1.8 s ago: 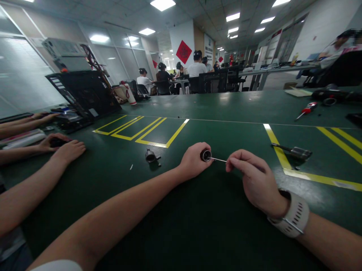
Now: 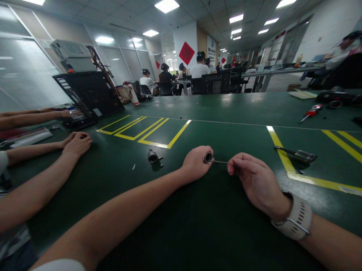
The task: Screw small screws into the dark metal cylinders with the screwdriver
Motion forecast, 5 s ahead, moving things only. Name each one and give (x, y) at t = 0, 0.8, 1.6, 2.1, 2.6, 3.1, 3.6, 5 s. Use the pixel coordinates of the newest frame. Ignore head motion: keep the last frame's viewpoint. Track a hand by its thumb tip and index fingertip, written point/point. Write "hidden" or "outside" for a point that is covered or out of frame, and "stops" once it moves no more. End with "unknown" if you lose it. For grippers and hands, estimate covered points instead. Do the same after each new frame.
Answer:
dark metal cylinder: (208, 157) (205, 154) (203, 151) (204, 149) (206, 150) (208, 154) (208, 154) (208, 159)
purple-handled screwdriver: (234, 164) (240, 163) (242, 164) (237, 165) (231, 170) (232, 168) (236, 167) (231, 169)
left hand: (212, 160)/(211, 159) (212, 158)/(210, 156) (210, 154)/(205, 147) (210, 154)/(208, 148) (211, 156)/(210, 152) (212, 159)/(212, 155) (212, 159)/(212, 154) (210, 158)/(211, 160)
right hand: (234, 159)/(234, 166) (237, 159)/(236, 165) (235, 160)/(235, 166) (231, 160)/(231, 169) (222, 165)/(223, 175) (223, 164)/(223, 173) (229, 160)/(230, 171) (221, 168)/(220, 174)

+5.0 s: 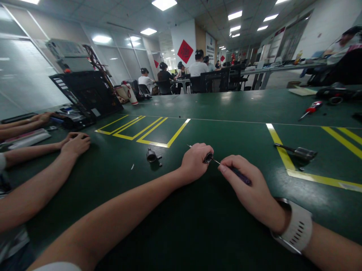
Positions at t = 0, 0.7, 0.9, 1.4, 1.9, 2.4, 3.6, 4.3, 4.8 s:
purple-handled screwdriver: (230, 168) (231, 166) (230, 162) (230, 161) (229, 161) (231, 165) (229, 161) (229, 160) (231, 167)
left hand: (209, 156)/(210, 158) (208, 157)/(210, 158) (209, 157)/(210, 159) (211, 158)/(210, 159) (215, 161)/(212, 159) (206, 159)/(210, 161) (215, 160)/(212, 159) (214, 157)/(210, 158) (205, 156)/(209, 158)
right hand: (220, 167)/(219, 172) (221, 164)/(219, 169) (228, 159)/(224, 165) (228, 159)/(224, 163) (229, 157)/(226, 162) (225, 161)/(223, 166) (228, 156)/(225, 162) (230, 156)/(226, 162) (221, 166)/(218, 170)

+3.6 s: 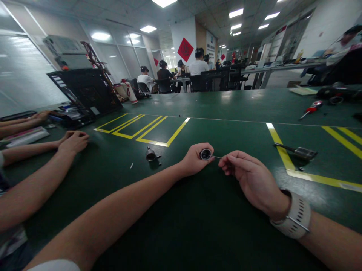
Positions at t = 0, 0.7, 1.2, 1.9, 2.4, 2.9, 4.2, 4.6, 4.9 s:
dark metal cylinder: (205, 154) (204, 154) (206, 155) (206, 155) (205, 154) (205, 155) (204, 152) (205, 153) (195, 144)
purple-handled screwdriver: (228, 160) (229, 160) (230, 166) (229, 163) (229, 159) (228, 160) (230, 162) (238, 160) (229, 156)
left hand: (214, 160)/(211, 158) (213, 156)/(209, 157) (205, 155)/(208, 157) (205, 156)/(209, 158) (212, 158)/(211, 158) (209, 156)/(209, 157) (210, 155)/(209, 154) (210, 156)/(210, 155) (204, 141)/(198, 143)
right hand: (228, 156)/(225, 161) (229, 156)/(226, 161) (220, 165)/(218, 169) (224, 160)/(222, 164) (229, 154)/(226, 159) (228, 155)/(224, 160) (223, 160)/(222, 166) (233, 154)/(232, 161) (221, 155)/(218, 153)

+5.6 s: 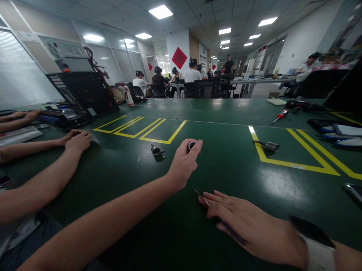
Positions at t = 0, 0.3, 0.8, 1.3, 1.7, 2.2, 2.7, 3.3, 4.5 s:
dark metal cylinder: (192, 146) (208, 175) (226, 196) (228, 209) (231, 208) (231, 208) (236, 211) (254, 221) (237, 206)
purple-handled screwdriver: (218, 215) (270, 255) (326, 227) (314, 226) (335, 232) (325, 235) (325, 236) (311, 230) outside
small ring-shaped screw: hidden hidden (267, 239) (267, 239) (267, 239) (268, 236) (267, 237) (261, 239) (250, 235)
left hand: (202, 141)/(200, 148) (224, 184)/(219, 175) (239, 211)/(241, 189) (235, 231)/(247, 205) (238, 221)/(243, 201) (240, 223)/(242, 199) (245, 226)/(244, 203) (259, 236)/(262, 217) (245, 219)/(243, 199)
right hand: (220, 226)/(207, 220) outside/(244, 247) (295, 206)/(304, 238) (284, 212)/(299, 247) (296, 212)/(305, 244) (292, 216)/(299, 248) (290, 216)/(297, 249) (285, 217)/(288, 243) (289, 259)/outside

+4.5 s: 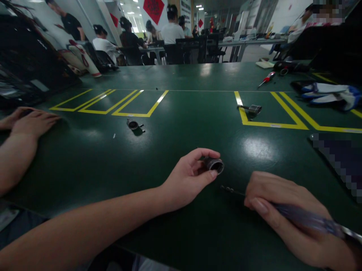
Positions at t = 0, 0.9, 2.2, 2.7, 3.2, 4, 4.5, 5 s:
purple-handled screwdriver: (274, 207) (258, 226) (275, 183) (272, 199) (255, 218) (253, 222) (251, 222) (254, 224)
left hand: (220, 175)/(219, 159) (217, 174)/(217, 166) (220, 179)/(218, 158) (221, 181)/(216, 161) (217, 177)/(214, 163) (213, 172)/(214, 165) (215, 173)/(215, 165) (214, 175)/(214, 167)
right hand: (253, 199)/(251, 216) (239, 215)/(231, 215) (251, 174)/(255, 199) (253, 198)/(241, 200) (238, 210)/(233, 218) (243, 213)/(227, 215) (241, 211)/(228, 214) (243, 210)/(232, 217)

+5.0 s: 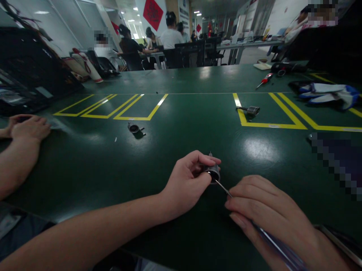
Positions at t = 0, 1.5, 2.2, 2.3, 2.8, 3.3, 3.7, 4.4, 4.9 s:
dark metal cylinder: (212, 173) (211, 169) (214, 170) (215, 171) (212, 174) (207, 161) (193, 141) (186, 112) (186, 113)
purple-handled screwdriver: (253, 224) (268, 201) (261, 214) (260, 214) (257, 218) (259, 222) (248, 222) (240, 210) (240, 201)
left hand: (214, 176)/(214, 168) (214, 175)/(215, 161) (217, 175)/(221, 160) (217, 175)/(223, 162) (213, 173)/(223, 165) (212, 170)/(215, 154) (197, 149)/(199, 135) (189, 118)/(189, 108) (190, 119)/(185, 103)
right hand: (242, 211)/(231, 217) (245, 192)/(255, 214) (244, 206)/(232, 204) (243, 206)/(232, 206) (240, 210)/(229, 209) (244, 212)/(231, 213) (238, 213)/(226, 218) (231, 205)/(222, 213) (232, 196)/(222, 202)

